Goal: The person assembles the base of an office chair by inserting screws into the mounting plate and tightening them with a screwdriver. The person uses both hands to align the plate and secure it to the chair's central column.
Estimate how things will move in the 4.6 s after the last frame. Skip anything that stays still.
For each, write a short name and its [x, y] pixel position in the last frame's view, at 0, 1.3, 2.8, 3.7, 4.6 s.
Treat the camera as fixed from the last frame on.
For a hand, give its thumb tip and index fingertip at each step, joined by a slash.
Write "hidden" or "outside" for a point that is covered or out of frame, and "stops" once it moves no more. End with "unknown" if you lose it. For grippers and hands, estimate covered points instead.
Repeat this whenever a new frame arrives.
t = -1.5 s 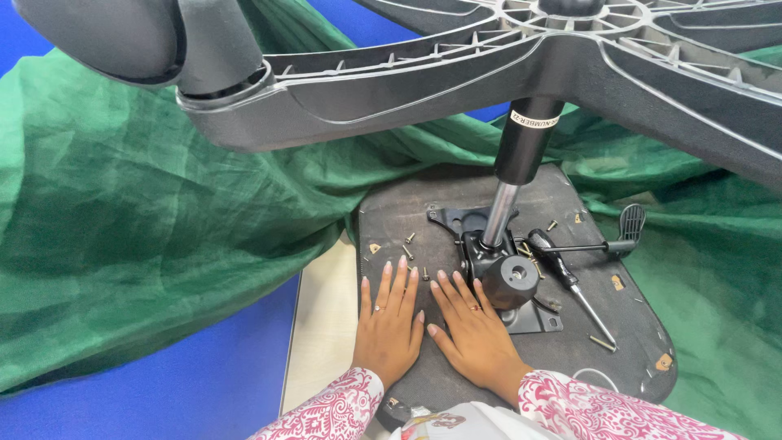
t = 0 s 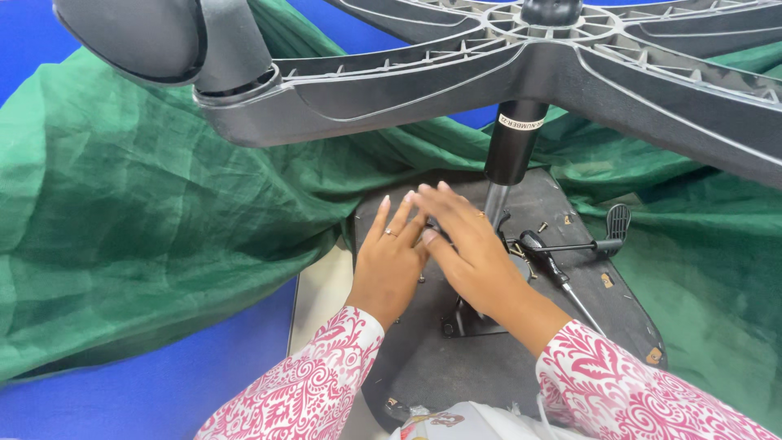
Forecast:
small silver screw: hidden [386, 271] [377, 259] stops
left hand: [429, 245]/[431, 218] [385, 272]/[385, 261] [377, 251]/[378, 252] [382, 250]/[378, 250] [385, 251]/[375, 246]
right hand: [432, 238]/[419, 199] [457, 233]/[438, 220] [457, 240]/[454, 238] [455, 241]/[452, 242] [457, 245]/[455, 245]

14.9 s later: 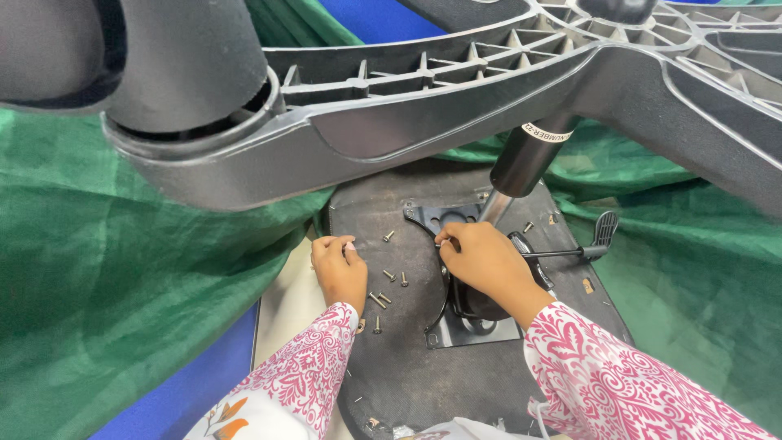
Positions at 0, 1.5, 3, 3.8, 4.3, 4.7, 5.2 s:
right hand: [445, 245]/[442, 242] [445, 243]/[444, 242] [446, 245]/[444, 242] [447, 244]/[444, 243] [445, 244]/[444, 242] [446, 248]/[443, 245] [482, 218]/[472, 209]

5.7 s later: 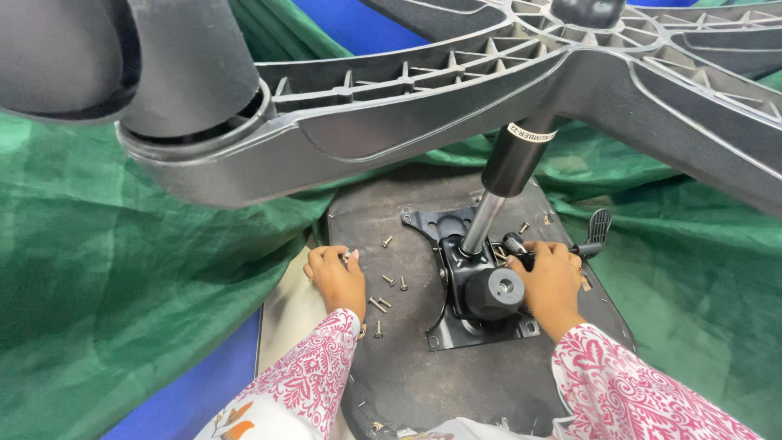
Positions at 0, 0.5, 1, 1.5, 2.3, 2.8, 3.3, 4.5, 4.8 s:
black-handled screwdriver: [538, 274] [538, 279] [552, 288] [583, 281] [386, 215] [374, 227] [378, 228] stops
right hand: [512, 265]/[528, 249] [504, 305]/[552, 264] [539, 283]/[545, 271] [556, 280]/[552, 256] [378, 227]/[384, 211] [372, 233]/[378, 223] [372, 230]/[379, 223] [379, 223]/[385, 182] [373, 220]/[388, 186]

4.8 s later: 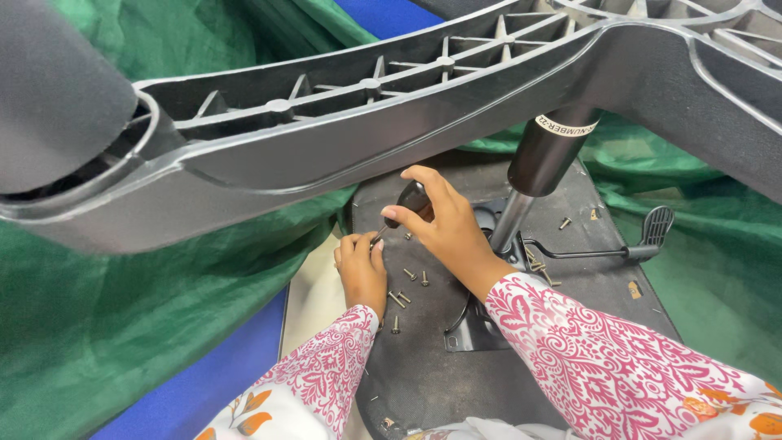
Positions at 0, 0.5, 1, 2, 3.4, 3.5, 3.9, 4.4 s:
black-handled screwdriver: [396, 216] [391, 218] [389, 221] [373, 218] stops
left hand: [380, 245]/[377, 236] [375, 246]/[377, 236] [374, 245]/[376, 235] [376, 232]/[373, 215] [378, 227]/[373, 207] [382, 224]/[367, 205] [386, 222]/[376, 201] [392, 223]/[371, 192]
right hand: [390, 213]/[408, 175] [391, 218]/[399, 184] [389, 223]/[395, 188] [368, 206]/[366, 179] [386, 212]/[353, 188] [370, 214]/[361, 188] [384, 214]/[357, 187] [368, 215]/[368, 189]

